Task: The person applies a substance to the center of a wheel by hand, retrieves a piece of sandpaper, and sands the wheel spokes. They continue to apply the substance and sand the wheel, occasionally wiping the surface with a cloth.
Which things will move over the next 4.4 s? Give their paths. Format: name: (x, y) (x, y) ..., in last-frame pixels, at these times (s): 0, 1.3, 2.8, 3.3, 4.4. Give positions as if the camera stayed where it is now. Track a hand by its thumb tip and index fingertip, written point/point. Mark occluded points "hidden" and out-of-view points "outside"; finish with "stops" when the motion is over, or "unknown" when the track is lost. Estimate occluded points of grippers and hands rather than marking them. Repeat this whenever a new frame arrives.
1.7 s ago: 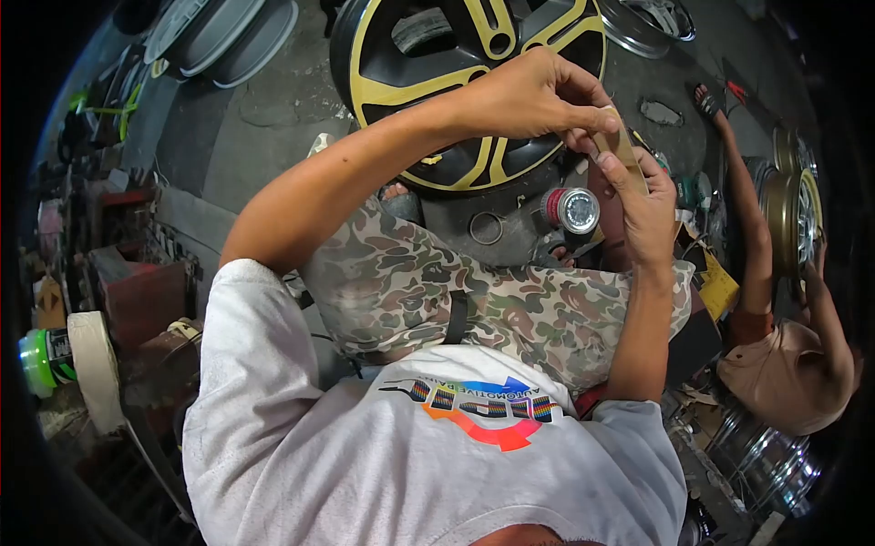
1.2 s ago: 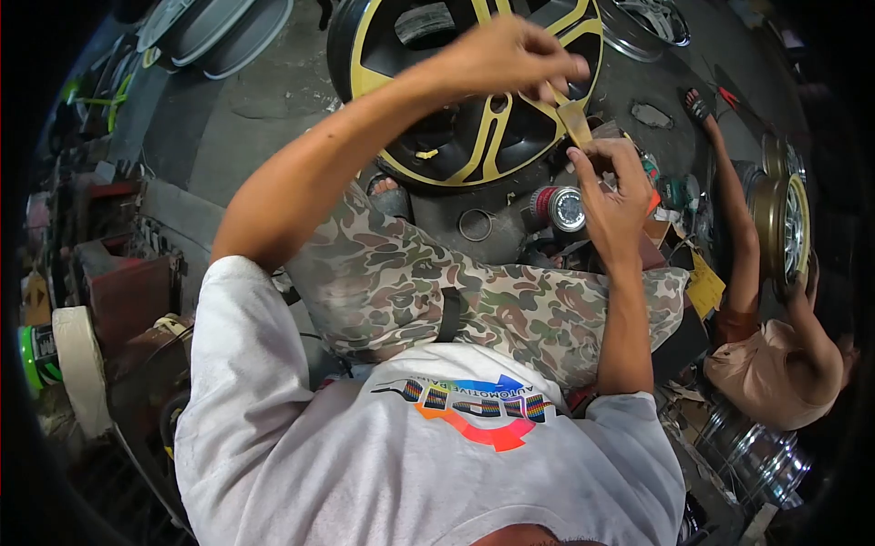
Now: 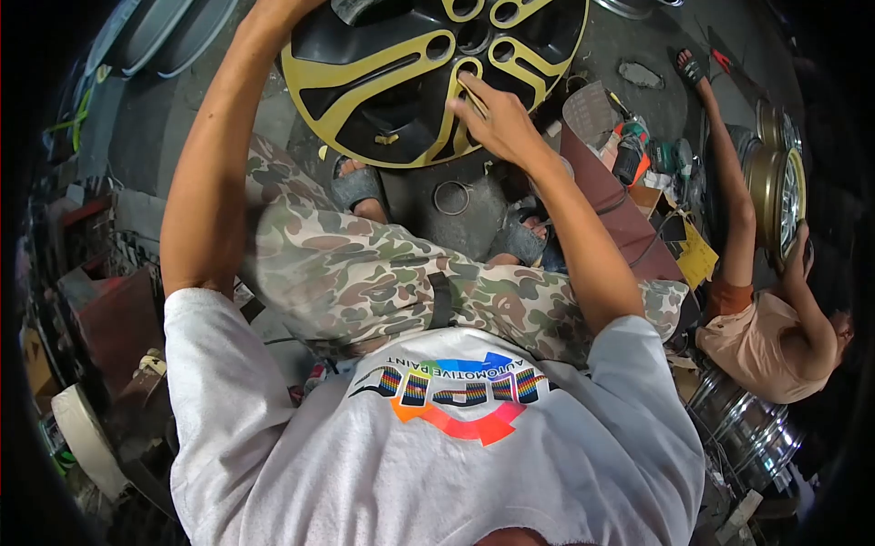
black and gold alloy wheel: (435, 34) (448, 43) (456, 38) (454, 39) (447, 40)
right hand: (453, 105)/(460, 74) (463, 84)/(460, 70) (471, 73)/(462, 80) (491, 62)/(498, 75) (466, 86)/(466, 68)

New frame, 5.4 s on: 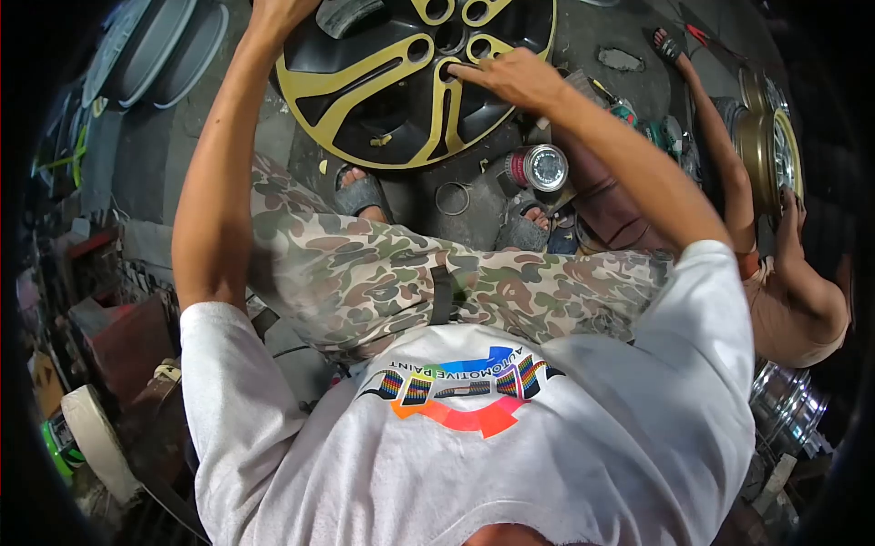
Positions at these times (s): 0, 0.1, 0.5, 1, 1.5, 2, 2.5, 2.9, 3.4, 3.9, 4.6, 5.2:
folded tan sandpaper piece: hidden hidden hidden hidden hidden (453, 119) hidden hidden hidden hidden hidden (488, 105)
right hand: (484, 75)/(446, 66) (489, 66)/(451, 64) (469, 64)/(452, 62) (461, 94)/(459, 86) (488, 84)/(455, 63) (457, 102)/(455, 81) (465, 95)/(455, 74) (455, 94)/(452, 80) (447, 90)/(444, 78) (451, 75)/(454, 89) (461, 92)/(462, 84) (488, 104)/(478, 93)

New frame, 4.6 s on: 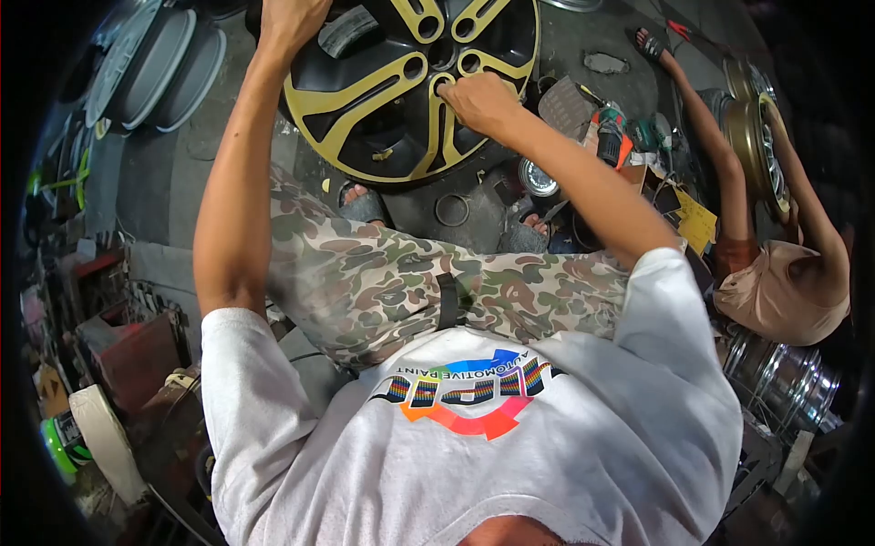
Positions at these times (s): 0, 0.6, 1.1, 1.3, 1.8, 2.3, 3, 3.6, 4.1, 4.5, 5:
black and gold alloy wheel: (413, 59) (420, 58) (434, 48) (425, 42) (423, 47) (409, 39) stops
left hand: outside outside/(285, 8) (340, 26)/(316, 57) outside/(304, 28) outside outside outside outside outside outside outside
right hand: (456, 104)/(456, 97) (482, 115)/(472, 105) (475, 91)/(465, 88) (462, 87)/(454, 86) (430, 112)/(423, 110) (459, 87)/(452, 76) (465, 79)/(470, 80) (457, 79)/(448, 75) (444, 75)/(435, 75) (452, 92)/(447, 80) (455, 85)/(449, 71)

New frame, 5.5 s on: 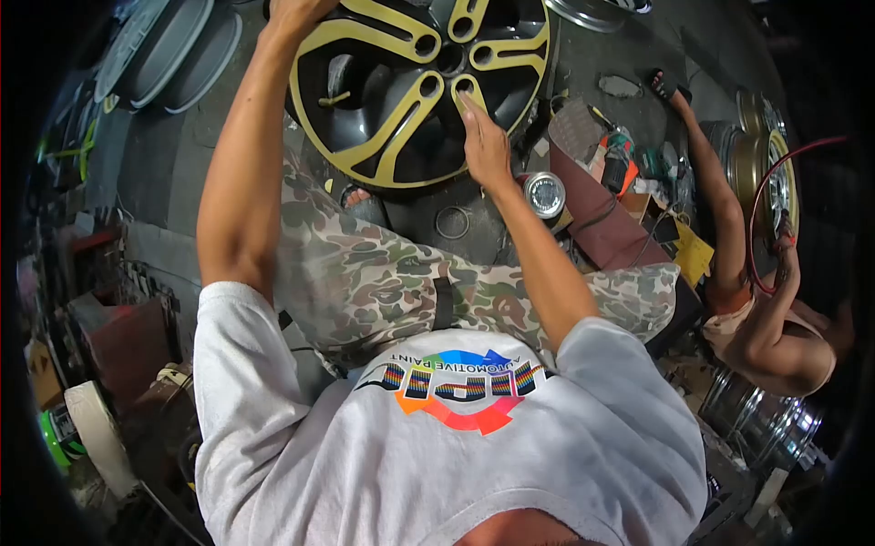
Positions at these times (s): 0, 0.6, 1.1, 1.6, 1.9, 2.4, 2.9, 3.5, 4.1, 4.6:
right hand: (467, 114)/(464, 99) (474, 112)/(465, 96) (489, 95)/(461, 83) (495, 77)/(463, 80) (481, 109)/(466, 95) (491, 111)/(468, 87) (486, 111)/(473, 93) (476, 111)/(469, 97) (475, 108)/(468, 99) (467, 99)/(471, 99)

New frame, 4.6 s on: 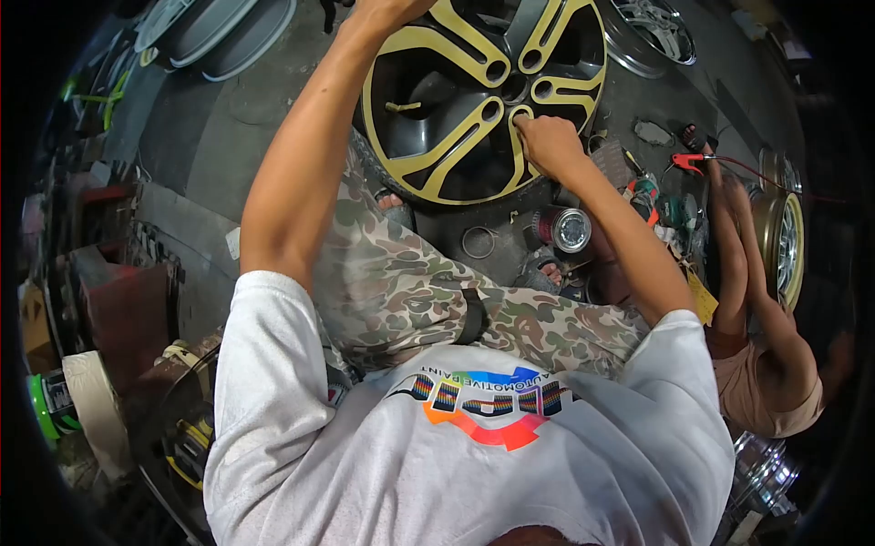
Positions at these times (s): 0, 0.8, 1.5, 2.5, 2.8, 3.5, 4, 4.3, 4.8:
black and gold alloy wheel: (487, 90) (486, 86) (481, 78) (485, 70) stops
folded tan sandpaper piece: hidden hidden (511, 140) (634, 192) (624, 201) (617, 203) (649, 194) (647, 189) (636, 179)
left hand: outside outside outside (508, 143)/(510, 112) (540, 134)/(515, 106) (584, 168)/(600, 153) (633, 306)/(632, 300) (649, 294)/(645, 287) (640, 272)/(640, 267)
right hand: (520, 126)/(523, 127) (526, 131)/(521, 121) (506, 153)/(502, 161) (633, 196)/(630, 181) (623, 205)/(621, 194) (618, 207)/(617, 199) (668, 201)/(642, 192) (668, 194)/(638, 188) (642, 180)/(619, 173)

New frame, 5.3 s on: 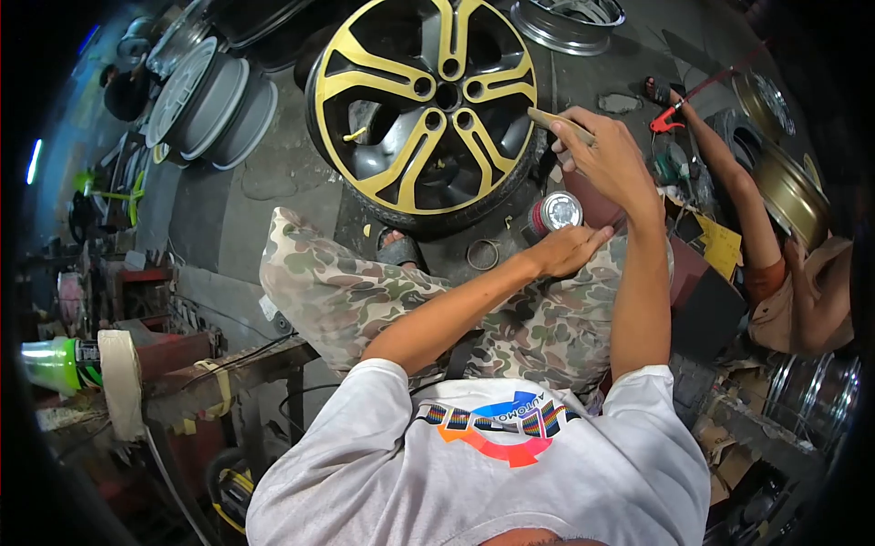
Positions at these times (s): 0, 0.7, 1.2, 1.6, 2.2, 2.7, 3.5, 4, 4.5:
folded tan sandpaper piece: (558, 126) (547, 129) (614, 135) (650, 281) hidden hidden (704, 191) (584, 195) (485, 207)
left hand: (605, 240)/(585, 259) (593, 221)/(588, 233) (541, 252)/(547, 262) (512, 235)/(504, 218) (468, 224)/(463, 191) (480, 238)/(458, 240) (497, 279)/(475, 262) (460, 237)/(447, 225) (300, 47)/(293, 40)
right hand: (557, 122)/(558, 130) (541, 130)/(544, 124) (612, 141)/(597, 129) (651, 280)/(646, 279) (613, 296)/(607, 293) (624, 302)/(615, 297) (683, 178)/(685, 163) (491, 210)/(497, 202) (481, 214)/(482, 201)

